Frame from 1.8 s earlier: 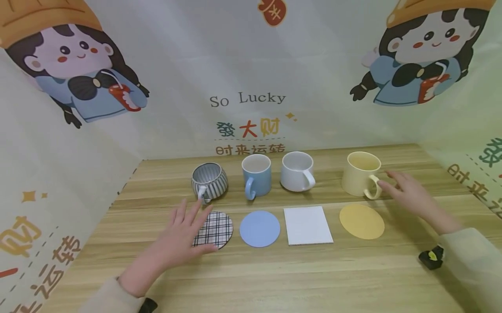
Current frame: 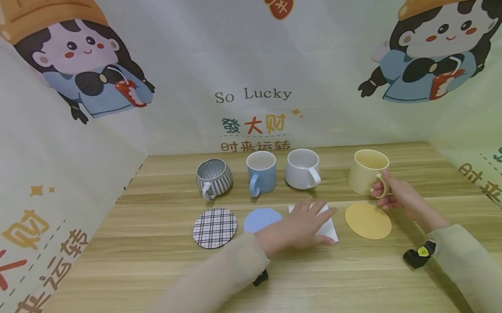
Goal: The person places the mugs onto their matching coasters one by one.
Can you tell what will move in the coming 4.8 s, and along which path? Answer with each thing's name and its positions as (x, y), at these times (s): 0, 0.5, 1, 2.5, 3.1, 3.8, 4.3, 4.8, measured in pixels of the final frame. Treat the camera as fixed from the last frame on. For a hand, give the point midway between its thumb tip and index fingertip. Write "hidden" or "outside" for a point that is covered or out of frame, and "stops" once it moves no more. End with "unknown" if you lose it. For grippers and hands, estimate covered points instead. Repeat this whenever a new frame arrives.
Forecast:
yellow mug: (368, 171) (368, 171) (368, 171) (368, 172) (369, 174) (368, 174) (372, 178) (377, 181)
right hand: (362, 179) (361, 179) (362, 180) (369, 180) (373, 181) (375, 182) (380, 187) (387, 191)

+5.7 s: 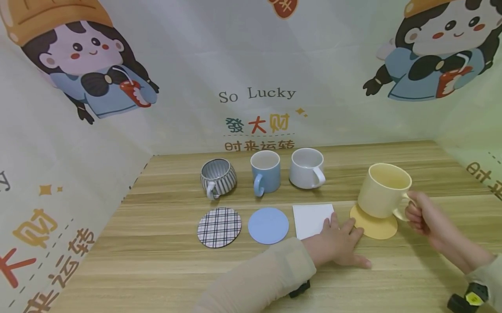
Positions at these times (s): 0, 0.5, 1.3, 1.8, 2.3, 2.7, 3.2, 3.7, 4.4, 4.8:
yellow mug: (384, 190) (384, 196) (382, 203) stops
right hand: (397, 201) (398, 206) (397, 212) (396, 214) (390, 215) (388, 212) (392, 187) (357, 164) (323, 161) (310, 170)

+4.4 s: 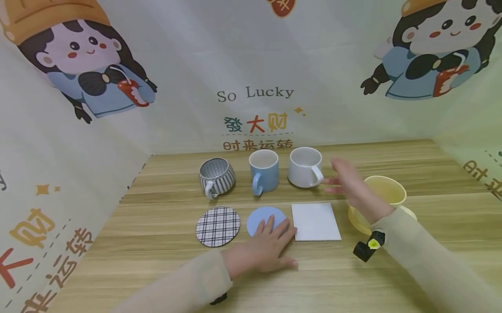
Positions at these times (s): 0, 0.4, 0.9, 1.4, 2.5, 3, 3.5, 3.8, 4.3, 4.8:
white mug: (304, 167) (304, 167) (304, 167) (304, 167) (305, 166) (305, 168) (307, 168) (306, 170) (307, 176) (307, 182)
right hand: (321, 160) (308, 169) (305, 172) (305, 172) (307, 174) (308, 174) (311, 176) (311, 177) (314, 183) (316, 190)

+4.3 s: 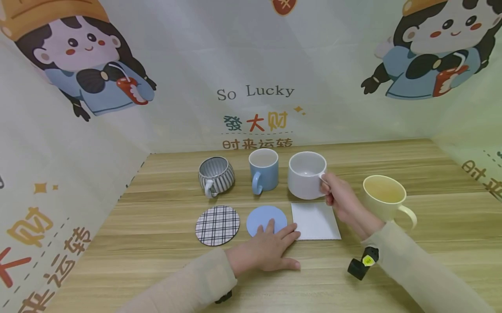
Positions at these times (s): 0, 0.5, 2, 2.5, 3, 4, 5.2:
white mug: (307, 175) (307, 181) (314, 199) (314, 204) stops
right hand: (314, 182) (316, 189) (326, 205) (326, 208) (327, 210) (329, 214) (280, 230)

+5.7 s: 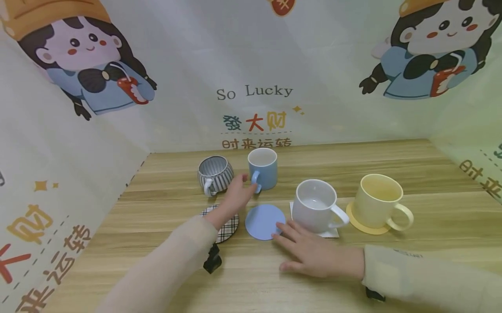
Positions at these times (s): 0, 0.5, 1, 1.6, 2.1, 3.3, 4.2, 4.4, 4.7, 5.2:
blue mug: (263, 169) (263, 169) (262, 168) (263, 168) (261, 169) (250, 173) (253, 179) (253, 182) (254, 185) (255, 191)
left hand: (246, 177) (253, 177) (255, 175) (253, 174) (251, 174) (237, 178) (238, 186) (239, 189) (238, 192) (238, 197)

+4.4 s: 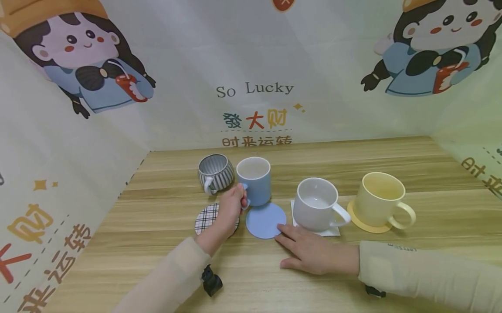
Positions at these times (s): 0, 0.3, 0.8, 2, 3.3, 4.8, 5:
blue mug: (254, 181) (255, 184) (256, 190) (265, 201) (266, 205) stops
left hand: (239, 188) (239, 191) (239, 196) (247, 208) (249, 213) (198, 189) (192, 186)
right hand: (270, 242) (270, 242) (270, 242) (268, 240) (268, 240) (249, 262) (235, 265)

